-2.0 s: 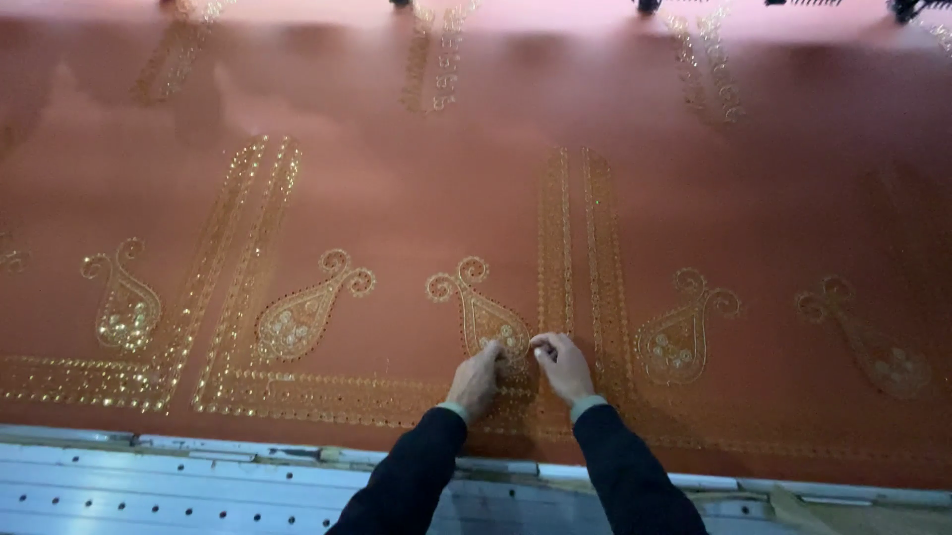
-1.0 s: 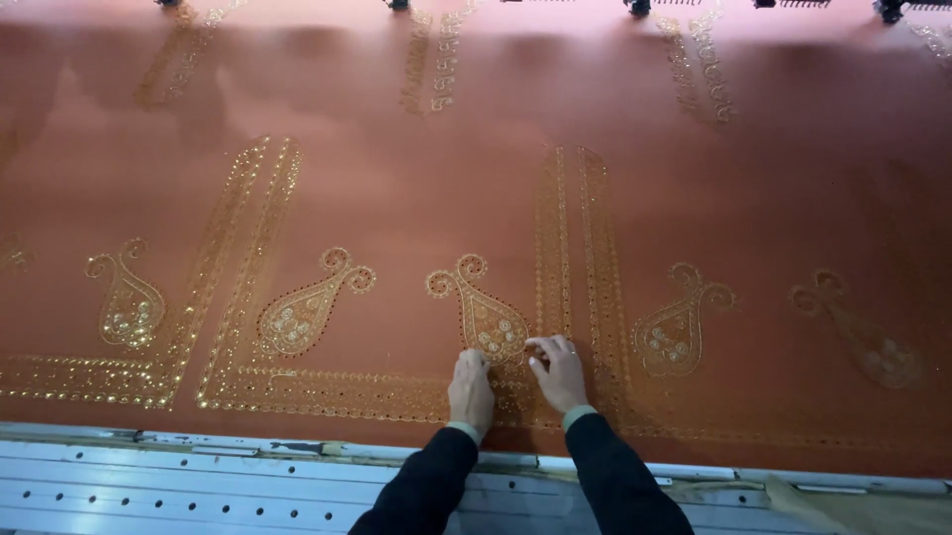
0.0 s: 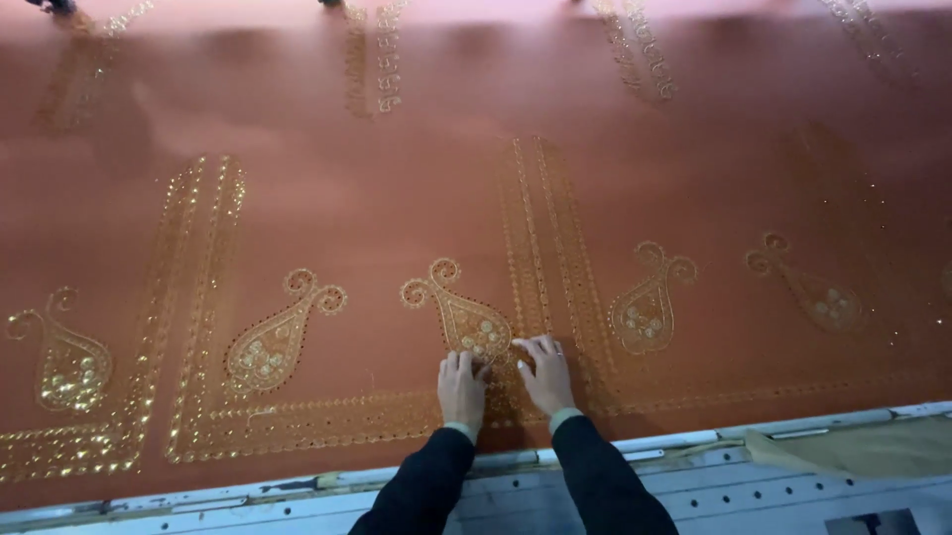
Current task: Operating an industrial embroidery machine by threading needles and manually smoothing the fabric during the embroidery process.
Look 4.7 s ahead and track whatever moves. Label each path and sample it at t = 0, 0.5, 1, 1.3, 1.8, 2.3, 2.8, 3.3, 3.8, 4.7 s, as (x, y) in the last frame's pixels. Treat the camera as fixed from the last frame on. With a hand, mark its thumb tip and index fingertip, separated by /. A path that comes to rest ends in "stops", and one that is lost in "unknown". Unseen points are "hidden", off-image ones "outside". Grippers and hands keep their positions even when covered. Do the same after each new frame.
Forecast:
left hand: (490, 369)/(474, 367) (440, 364)/(445, 381) (448, 368)/(449, 367) (475, 355)/(472, 365) (465, 347)/(461, 346) (470, 348)/(467, 352) (483, 346)/(485, 348) (478, 360)/(471, 361) (453, 333)/(447, 338) (634, 373)/(636, 371)
right hand: (524, 362)/(515, 344) (523, 369)/(509, 353) (525, 375)/(511, 361) (528, 383)/(511, 366) (529, 389)/(513, 369) (527, 383)/(513, 365) (530, 382)/(513, 362) (527, 380)/(512, 361) (543, 387)/(531, 373) (682, 375)/(675, 351)

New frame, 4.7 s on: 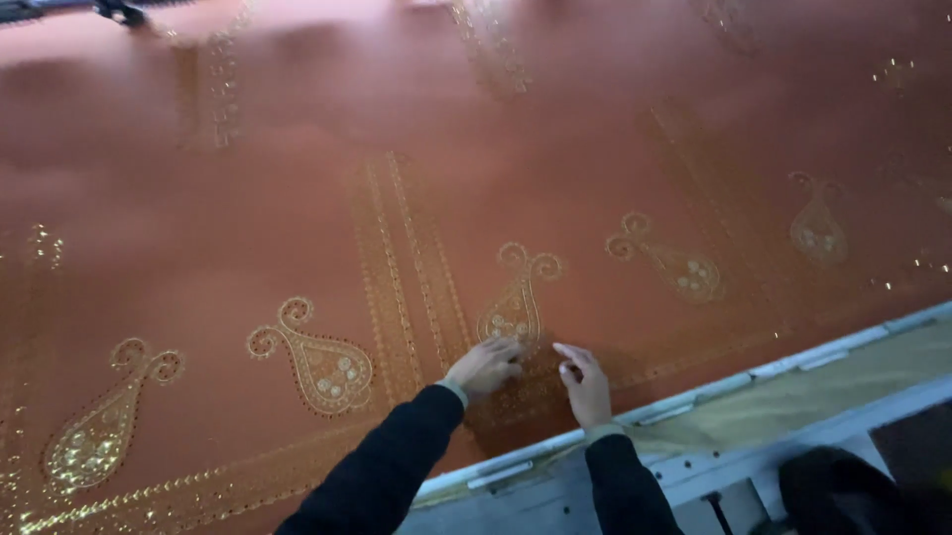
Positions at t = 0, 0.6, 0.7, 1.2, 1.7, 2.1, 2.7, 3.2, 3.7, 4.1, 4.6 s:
left hand: (516, 377)/(518, 374) (506, 363)/(507, 355) (512, 376)/(515, 367) (516, 367)/(523, 366) (468, 319)/(459, 322) (501, 377)/(503, 371) (505, 324)/(507, 327) (504, 324)/(501, 323) (504, 331)/(501, 333) (507, 328)/(506, 331) (515, 325)/(504, 326)
right hand: (562, 370)/(554, 346) (563, 365)/(563, 344) (560, 365)/(561, 344) (558, 365)/(553, 347) (551, 369)/(549, 348) (517, 355)/(515, 334) (539, 365)/(538, 347) (533, 356)/(535, 334) (559, 287)/(555, 272) (557, 281)/(558, 281) (581, 275)/(575, 277)

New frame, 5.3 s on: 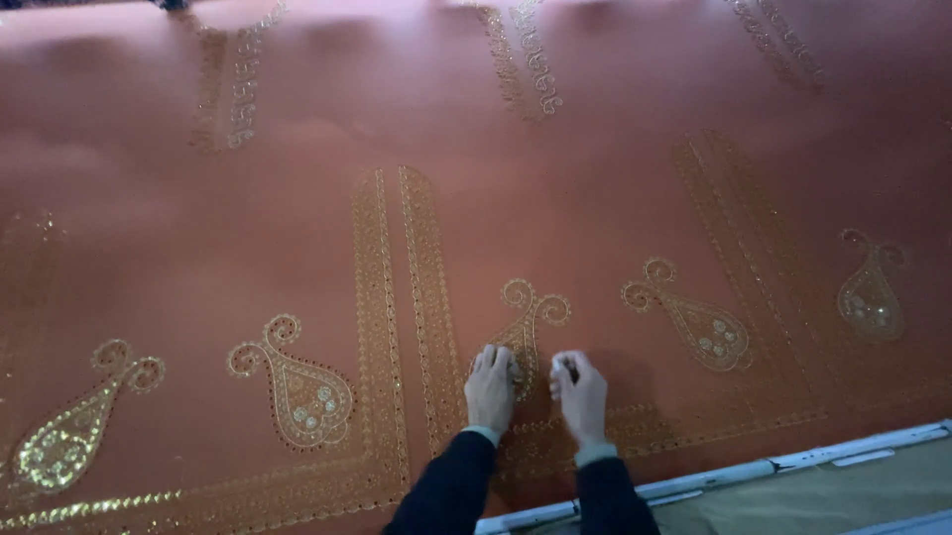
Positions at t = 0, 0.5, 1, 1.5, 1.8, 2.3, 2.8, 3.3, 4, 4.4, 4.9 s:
loose gold thread: hidden hidden hidden hidden hidden hidden hidden (734, 389) (641, 354) (640, 347) (642, 356)
left hand: (510, 371)/(509, 370) (509, 354)/(494, 336) (502, 349)/(503, 347) (494, 344)/(501, 348) (479, 394)/(479, 391) (513, 467)/(511, 459) (652, 412)/(655, 407) (704, 396)/(708, 397) (639, 357)/(645, 363) (651, 368)/(653, 376) (658, 372)/(657, 378)
right hand: (558, 367)/(552, 369) (525, 429)/(529, 432) (572, 410)/(563, 412) (728, 364)/(725, 364) (722, 366)/(723, 355) (700, 363)/(700, 365) (755, 344)/(750, 352) (765, 370)/(765, 376) (711, 352)/(704, 345) (716, 348)/(720, 349) (705, 343)/(709, 342)

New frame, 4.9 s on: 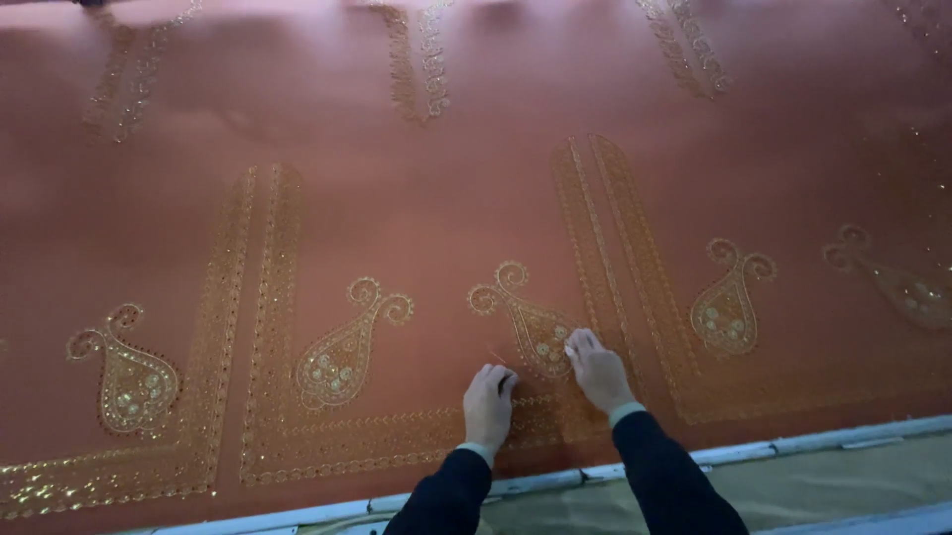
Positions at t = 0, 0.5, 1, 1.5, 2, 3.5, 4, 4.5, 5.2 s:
loose gold thread: (497, 358) (497, 358) (499, 368) (510, 376) (508, 374) (507, 385) (512, 387) hidden hidden
left hand: (510, 375)/(510, 381) (510, 380)/(512, 387) (514, 385)/(515, 395) (522, 394)/(524, 400) (524, 393)/(520, 404) (517, 411)/(516, 420) (520, 412)/(520, 419) (518, 410)/(518, 417) (561, 348)/(556, 345)
right hand: (566, 347)/(571, 347) (600, 342)/(595, 337) (606, 340)/(590, 324) (586, 381)/(570, 369) (574, 371)/(567, 372) (572, 352)/(552, 344) (576, 349)/(577, 348) (578, 344)/(577, 331) (603, 332)/(599, 340)

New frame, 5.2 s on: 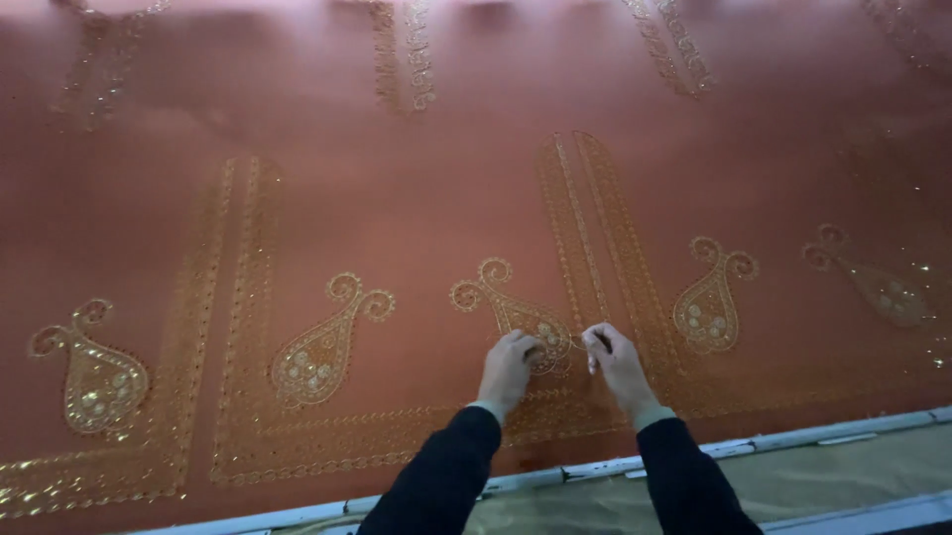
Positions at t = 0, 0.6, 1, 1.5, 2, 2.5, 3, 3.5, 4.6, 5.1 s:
left hand: (545, 352)/(541, 349) (500, 314)/(503, 319) (521, 331)/(522, 328) (482, 344)/(483, 344) (494, 348)/(496, 337) (496, 389)/(496, 380) (352, 437)/(320, 401) (145, 506)/(129, 475) outside outside
right hand: (587, 336)/(583, 344) (623, 342)/(615, 347) (579, 354)/(578, 362) (581, 362)/(579, 367) (897, 477)/(905, 439) outside (524, 406)/(531, 351) (293, 431)/(306, 380) (100, 402)/(105, 400) (105, 418)/(122, 418)

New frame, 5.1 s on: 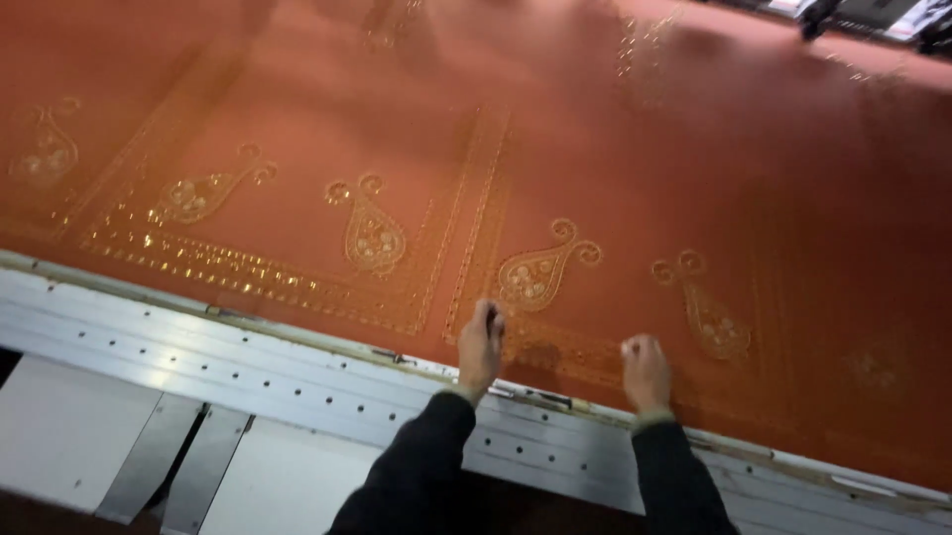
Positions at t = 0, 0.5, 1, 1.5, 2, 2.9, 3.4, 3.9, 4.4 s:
left hand: (499, 324)/(501, 325) (523, 350)/(528, 348) (542, 417)/(545, 417) (541, 380)/(541, 373) outside (342, 332)/(340, 330) (375, 306)/(373, 296) (379, 301)/(376, 303) (360, 277)/(362, 280)
right hand: (624, 354)/(627, 359) outside (543, 465)/(536, 491) (572, 407)/(587, 398) (551, 483)/(564, 511) (396, 308)/(411, 287) (404, 304)/(408, 287) (401, 297)/(405, 283) (397, 296)/(402, 282)

